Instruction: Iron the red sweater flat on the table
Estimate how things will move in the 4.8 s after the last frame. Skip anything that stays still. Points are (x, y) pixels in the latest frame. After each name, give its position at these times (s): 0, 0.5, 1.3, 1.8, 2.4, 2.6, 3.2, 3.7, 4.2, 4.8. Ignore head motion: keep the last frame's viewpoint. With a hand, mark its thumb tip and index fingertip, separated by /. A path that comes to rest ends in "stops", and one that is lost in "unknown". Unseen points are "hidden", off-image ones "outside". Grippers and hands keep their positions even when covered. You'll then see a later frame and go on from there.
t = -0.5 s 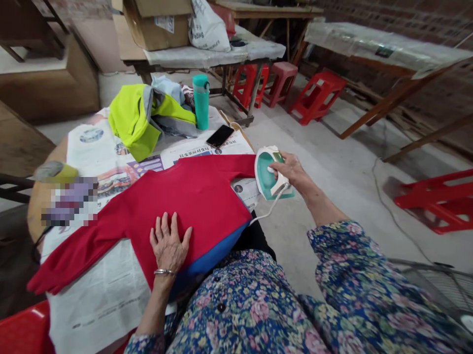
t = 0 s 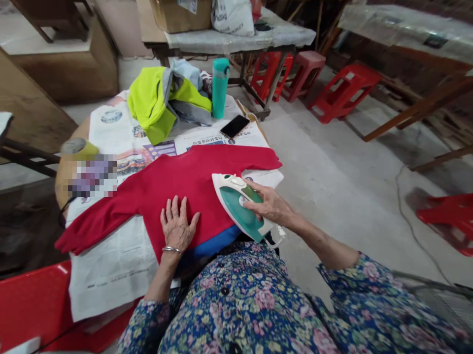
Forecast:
green and white iron: (241, 206) (262, 193) (193, 178) (251, 178) (237, 234) (230, 235) (199, 245) (214, 214) (183, 198) (187, 172)
left hand: (194, 212)/(185, 199) (198, 213)/(189, 199) (180, 214)/(177, 211) (178, 213)/(175, 209) (166, 203)/(166, 200) (164, 200)/(163, 195) (150, 188)/(153, 181) (153, 199)/(156, 184) (174, 238)/(174, 222) (176, 241)/(177, 226)
right hand: (242, 203)/(235, 180) (260, 192)/(255, 172) (187, 175)/(177, 165) (249, 175)/(243, 163) (242, 240)/(218, 218) (233, 237)/(210, 215) (200, 249)/(172, 229) (211, 217)/(193, 191) (176, 199)/(160, 184) (178, 170)/(172, 160)

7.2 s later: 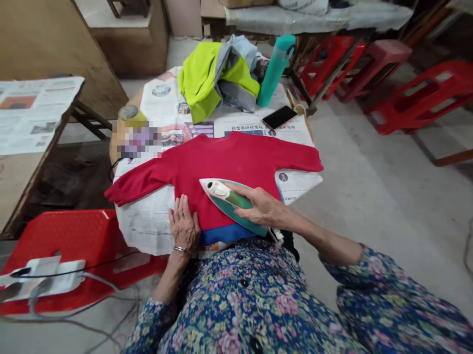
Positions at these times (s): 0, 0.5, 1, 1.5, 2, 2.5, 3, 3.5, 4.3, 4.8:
green and white iron: (233, 204) (232, 188) (290, 197) (234, 153) (253, 149) (281, 195) (231, 187) (236, 160) (291, 183) (285, 196)
left hand: (192, 212)/(184, 195) (192, 212)/(183, 195) (198, 212)/(202, 200) (227, 206)/(229, 193) (228, 205)/(229, 193) (227, 202)/(228, 190) (195, 195)/(192, 184) (227, 201)/(223, 184) (226, 197)/(230, 187) (231, 203)/(235, 205)
right hand: (236, 212)/(216, 188) (233, 188)/(222, 164) (290, 195)/(284, 173) (239, 157)/(215, 143) (254, 145)/(240, 131) (280, 194)/(269, 169) (230, 189)/(217, 166) (228, 154)/(224, 141) (289, 179)/(284, 158) (284, 192)/(280, 168)

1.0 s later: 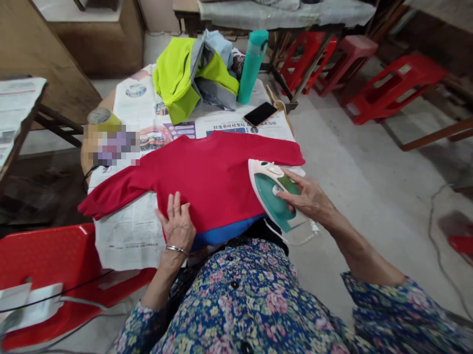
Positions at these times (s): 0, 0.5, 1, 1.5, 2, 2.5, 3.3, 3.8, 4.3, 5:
green and white iron: (276, 194) (217, 154) (237, 148) (266, 193) (217, 189) (221, 161) (275, 180) (270, 194) (236, 201) (207, 166)
left hand: (186, 217)/(190, 204) (216, 208)/(217, 194) (217, 207)/(217, 194) (216, 204)/(216, 192) (181, 200)/(177, 189) (216, 202)/(210, 186) (215, 199)/(218, 188) (219, 204)/(224, 205) (204, 195)/(205, 196) (199, 195)/(199, 194)
right hand: (274, 192)/(269, 171) (222, 158)/(197, 145) (236, 145)/(222, 131) (265, 192)/(254, 168) (216, 192)/(200, 168) (211, 155)/(206, 143) (272, 177)/(267, 156) (269, 189)/(264, 166) (235, 198)/(225, 173) (195, 155)/(194, 143)

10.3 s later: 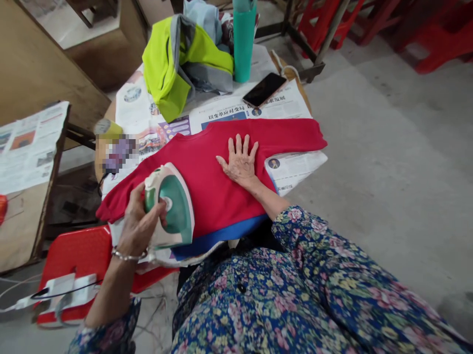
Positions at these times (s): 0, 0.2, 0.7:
green and white iron: (185, 221) (185, 218) (223, 226)
right hand: (215, 156)/(226, 139) (219, 154)/(225, 138) (227, 152)/(223, 140)

